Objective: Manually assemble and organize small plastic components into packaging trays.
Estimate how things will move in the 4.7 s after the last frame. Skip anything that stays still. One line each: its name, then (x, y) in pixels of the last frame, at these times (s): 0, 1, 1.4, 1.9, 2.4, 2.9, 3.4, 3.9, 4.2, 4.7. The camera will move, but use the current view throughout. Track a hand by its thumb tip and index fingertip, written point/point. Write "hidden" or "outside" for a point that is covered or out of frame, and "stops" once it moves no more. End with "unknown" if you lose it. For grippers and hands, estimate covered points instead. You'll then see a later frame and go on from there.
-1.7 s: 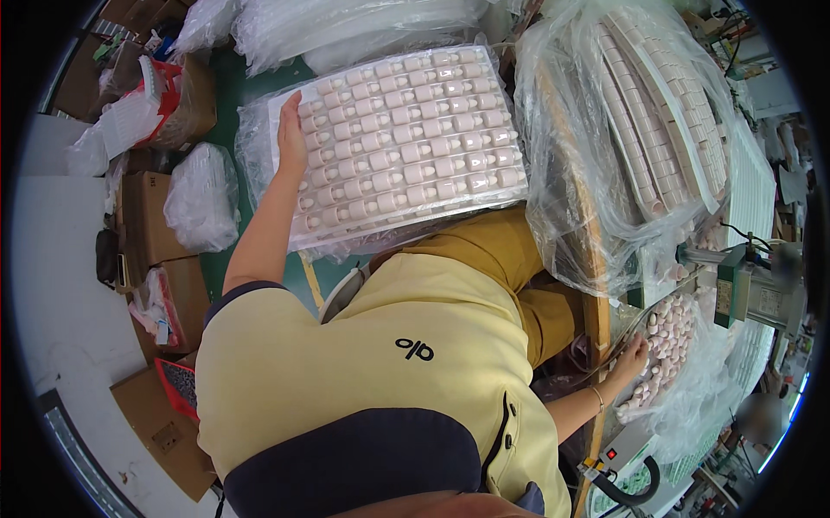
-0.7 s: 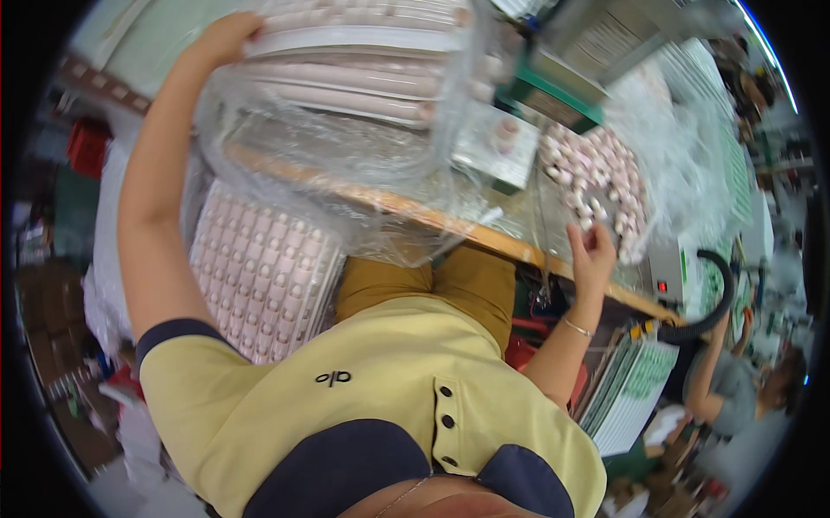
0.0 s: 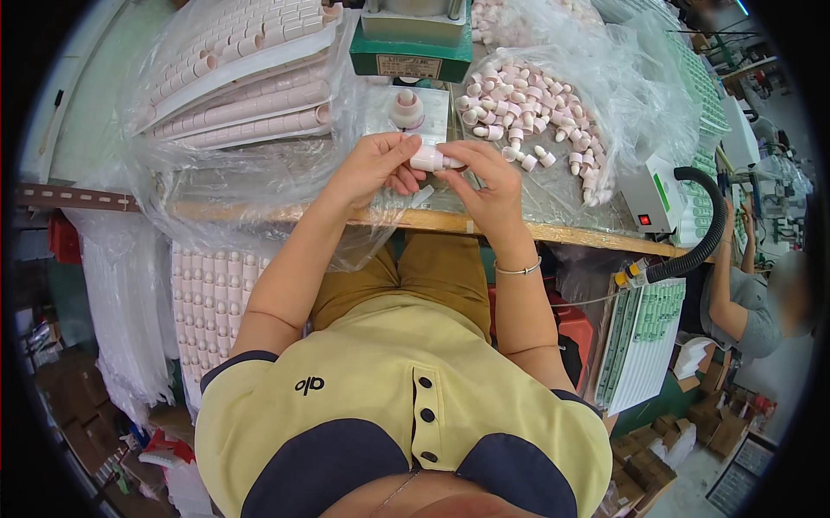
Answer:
pink and white assembled dropper cap: (406, 101) (332, 117) (335, 134) (340, 158) (346, 185) (363, 179) (379, 173) (376, 174) (375, 198) (378, 199)
pink plastic sleeve: (424, 158) (416, 103) (405, 101) stops
pink insert with white bulb: (449, 162) (406, 97) stops
pink plastic sleeve: hidden hidden hidden (147, 113) (365, 145) (423, 166) (409, 175) (412, 167) (409, 173) (410, 176)
pink insert with white bulb: hidden hidden hidden (511, 155) (434, 178) (448, 172) (431, 174) (437, 171) (430, 175) (428, 181)
left hand: (414, 145)/(423, 156) (311, 86)/(329, 80) (167, 112)/(156, 94) (148, 122)/(147, 104) (364, 154)/(372, 131) (408, 162)/(413, 161) (402, 170)/(417, 149) (401, 169)/(406, 156) (401, 162)/(409, 174) (401, 159)/(412, 179)
right hand: (443, 171)/(448, 149) (404, 115)/(416, 90) (510, 151)/(526, 134) (501, 166)/(512, 150) (436, 186)/(441, 163) (437, 179)/(443, 159) (437, 168)/(423, 178) (427, 178)/(429, 160) (426, 187)/(426, 164) (431, 190)/(431, 170)

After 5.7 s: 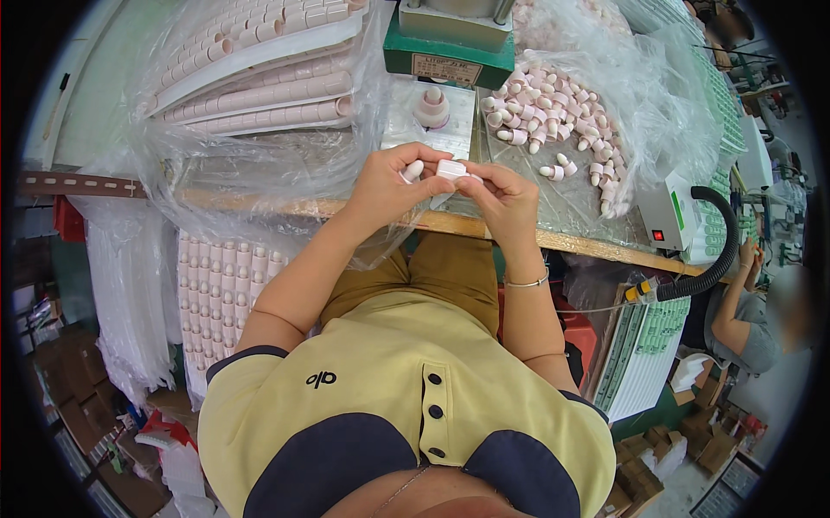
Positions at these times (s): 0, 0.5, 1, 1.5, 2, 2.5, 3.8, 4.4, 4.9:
pink and white assembled dropper cap: (412, 171) (353, 107) (160, 119) hidden hidden hidden (395, 163) (396, 168) (400, 169)
pink plastic sleeve: (433, 100) (367, 87) (167, 110) hidden hidden hidden (417, 160) (411, 193) (421, 167)
pink insert with white bulb: (433, 95) (352, 78) (159, 108) hidden hidden hidden (420, 156) (403, 202) (423, 164)
pink plastic sleeve: (450, 171) (438, 95) (433, 100) stops
pink insert with white bulb: (468, 176) (430, 88) stops
pink plastic sleeve: hidden hidden hidden (145, 96) (139, 110) (185, 137) (444, 169) (435, 175) (447, 174)
pink insert with white bulb: hidden hidden (553, 175) (547, 187) (556, 197) (521, 198) (472, 175) (458, 182) (463, 183)
left hand: (448, 181)/(445, 154) (360, 77)/(366, 70) (175, 113)/(173, 95) (137, 110)/(137, 94) (143, 117)/(136, 110) (190, 137)/(184, 128) (437, 169)/(439, 155) (429, 162)/(431, 170) (443, 187)/(437, 169)
right hand: (462, 180)/(464, 163) (430, 105)/(439, 87) (553, 187)/(564, 169) (545, 194)/(560, 189) (547, 195)/(558, 194) (521, 194)/(528, 190) (455, 187)/(462, 164) (452, 192)/(454, 166) (453, 188)/(456, 177)

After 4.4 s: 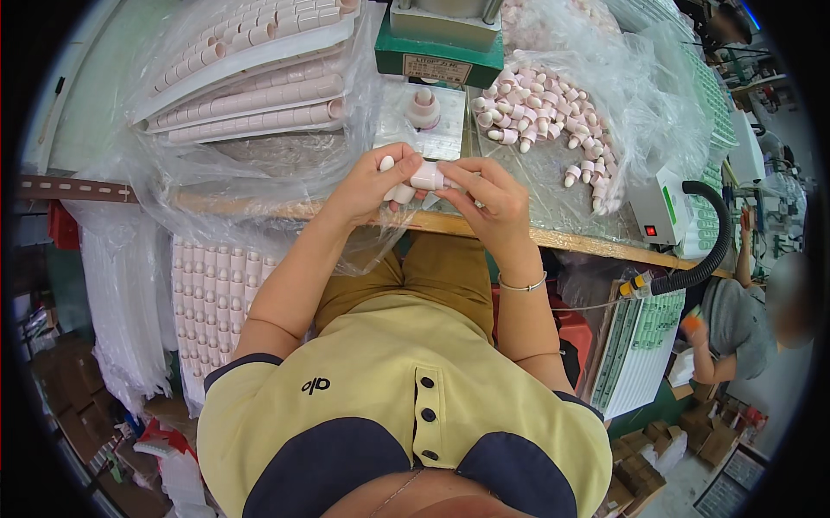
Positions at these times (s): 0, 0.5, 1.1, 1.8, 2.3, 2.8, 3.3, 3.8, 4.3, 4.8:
pink and white assembled dropper cap: (388, 170) (392, 171) (350, 127) (547, 258) (599, 288) (407, 299) (217, 409) hidden hidden hidden
pink plastic sleeve: (403, 194) (411, 168) (365, 122) hidden hidden hidden hidden hidden hidden hidden
pink insert with white bulb: (396, 202) (411, 165) (362, 110) hidden hidden hidden hidden hidden hidden hidden
pink plastic sleeve: (424, 101) (424, 101) (389, 124) hidden hidden hidden hidden hidden hidden hidden
pink insert with white bulb: (424, 95) (424, 95) (381, 109) hidden hidden hidden hidden hidden hidden hidden
pink plastic sleeve: (427, 176) (439, 175) (430, 100) (421, 102) stops
pink insert with white bulb: (450, 183) (455, 183) (427, 93) stops
left hand: (421, 163)/(423, 171) (435, 188)/(429, 170) (393, 129)/(371, 79) (556, 289)/(577, 243) (605, 307)/(610, 282) (425, 319)/(419, 291) (237, 413)/(222, 407) (199, 386)/(202, 383) (192, 195)/(186, 182) (326, 23)/(324, 4)
right hand: (444, 192)/(446, 166) (445, 189)/(448, 178) (422, 110)/(431, 90) (560, 257)/(557, 254) (614, 290)/(608, 285) (597, 259)/(592, 265) (593, 186)/(577, 187) (569, 143)/(584, 133) (553, 183)/(570, 171) (563, 178)/(551, 174)

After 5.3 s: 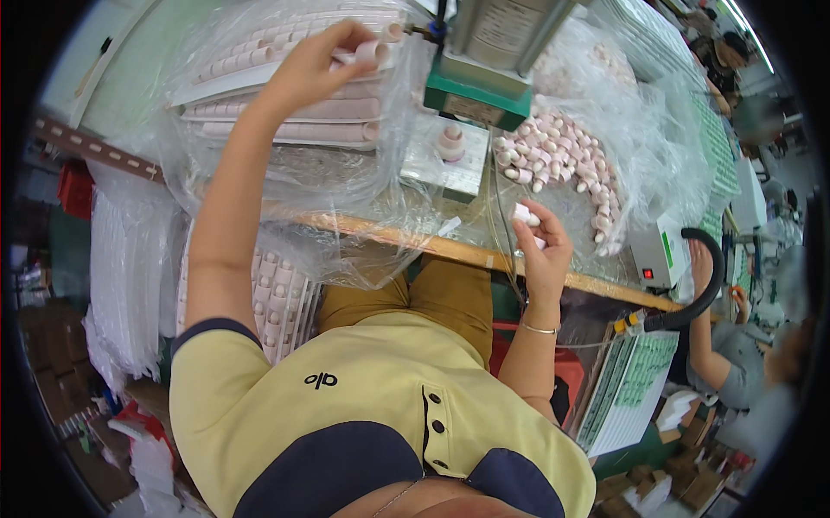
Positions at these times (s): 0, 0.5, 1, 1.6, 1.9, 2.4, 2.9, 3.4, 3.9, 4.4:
pink plastic sleeve: (451, 136) (451, 136) (451, 136) (393, 126) (332, 65) (338, 75) (345, 86) (424, 171) (429, 150) (345, 140)
pink insert with white bulb: (453, 131) (453, 131) (453, 131) (389, 118) (329, 68) (334, 77) (340, 87) (422, 170) (431, 144) (345, 127)
pink plastic sleeve: (371, 54) (456, 191) (470, 202) (454, 130) (455, 134) (455, 134) (455, 134) (455, 134) (455, 134) (368, 122)
pink insert with white bulb: (525, 215) (479, 201) (491, 209) (454, 124) (456, 128) (456, 128) (456, 128) (456, 128) (456, 128) (361, 115)
pink plastic sleeve: hidden hidden hidden hidden hidden (351, 38) (366, 81) (455, 179) (484, 167) (467, 138)
pink insert with white bulb: (533, 245) (494, 216) (496, 223) (465, 139) (545, 203) (549, 220) (499, 203) (477, 189) (506, 176) (455, 129)
left hand: (377, 74)/(379, 55) (443, 186)/(449, 192) (459, 218)/(461, 192) (383, 96)/(400, 104) (360, 57)/(352, 37) (349, 48)/(349, 36) (374, 97)/(377, 72) (448, 180)/(454, 174) (458, 147)/(450, 126) (349, 105)/(358, 93)
right hand: (513, 222)/(523, 203) (463, 206)/(472, 186) (476, 204)/(474, 197) (446, 143)/(461, 127) (567, 182)/(550, 174) (556, 208)/(556, 200) (490, 208)/(499, 184) (466, 193)/(474, 180) (489, 176)/(492, 166) (455, 146)/(477, 128)

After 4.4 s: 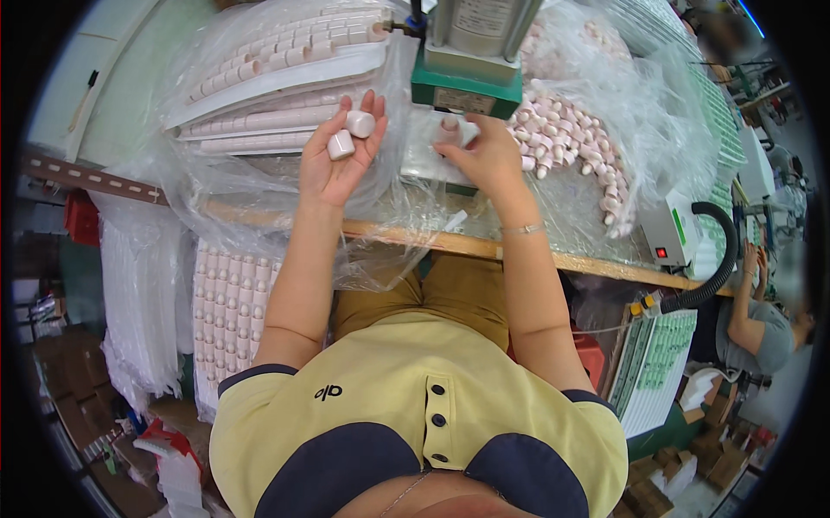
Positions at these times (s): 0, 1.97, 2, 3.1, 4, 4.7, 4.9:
pink plastic sleeve: (341, 145) (407, 195) (409, 195) (389, 181) (600, 319) (602, 317) (596, 302)
pink insert with white bulb: (340, 132) (400, 200) (401, 200) (394, 162) (602, 312) (600, 312) (592, 297)
pink plastic sleeve: (361, 124) (424, 166) (424, 165) (413, 170) hidden hidden hidden
pink insert with white bulb: (353, 118) (426, 156) (426, 155) (405, 169) hidden hidden hidden
pink plastic sleeve: (464, 131) (448, 129) (448, 129) (420, 154) hidden hidden hidden
pink insert with white bulb: (451, 123) (448, 122) (448, 122) (405, 142) hidden hidden hidden
pink plastic sleeve: hidden (452, 169) (452, 169) (446, 129) stops
pink insert with white bulb: hidden (475, 176) (477, 176) (447, 122) stops
left hand: (341, 109)/(349, 96) (445, 169)/(451, 168) (447, 172)/(451, 166) (397, 153)/(416, 136) (601, 327)/(600, 324) (605, 331)/(609, 315) (595, 324)/(601, 301)
right hand: (453, 140)/(473, 119) (470, 184)/(472, 166) (469, 184)/(473, 167) (458, 143)/(483, 117) (606, 323)/(605, 312) (616, 331)/(614, 314) (612, 307)/(599, 290)

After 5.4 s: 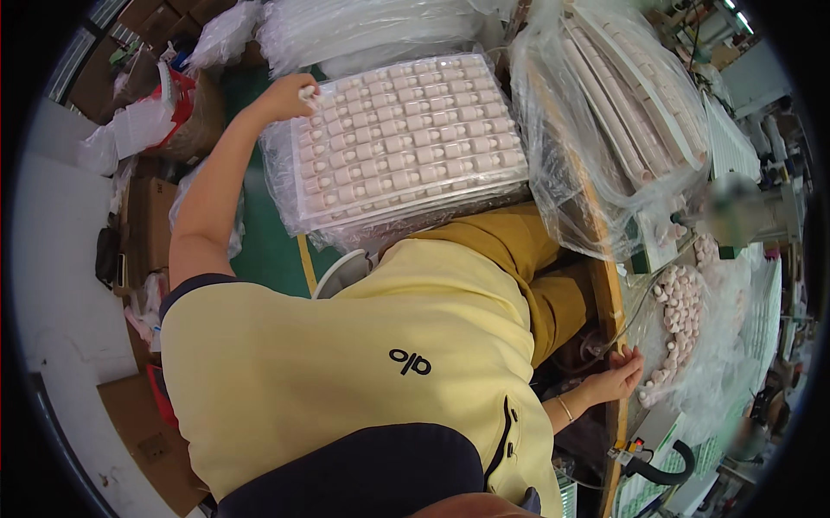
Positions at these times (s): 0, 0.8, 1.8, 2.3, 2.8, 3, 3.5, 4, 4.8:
white plastic-wrapped packaging tray: (363, 26) (363, 26) (360, 5) (367, 7) (408, 112) (409, 118) (413, 122) (401, 125) (412, 118)
left hand: (314, 115)/(318, 96) (331, 83)/(329, 77) (375, 17)/(380, 2) (364, 1)/outside (407, 163)/(427, 132) (417, 181)/(432, 145) (452, 126)/(445, 83) (424, 48)/(414, 31) (383, 46)/(390, 44)
right hand: (643, 360)/(638, 348) (634, 281)/(625, 277) (616, 272)/(610, 272) (614, 275)/(608, 274) (620, 301)/(614, 297) (623, 310)/(617, 306) (648, 334)/(643, 329) (635, 289)/(643, 284) (507, 162)/(495, 142)

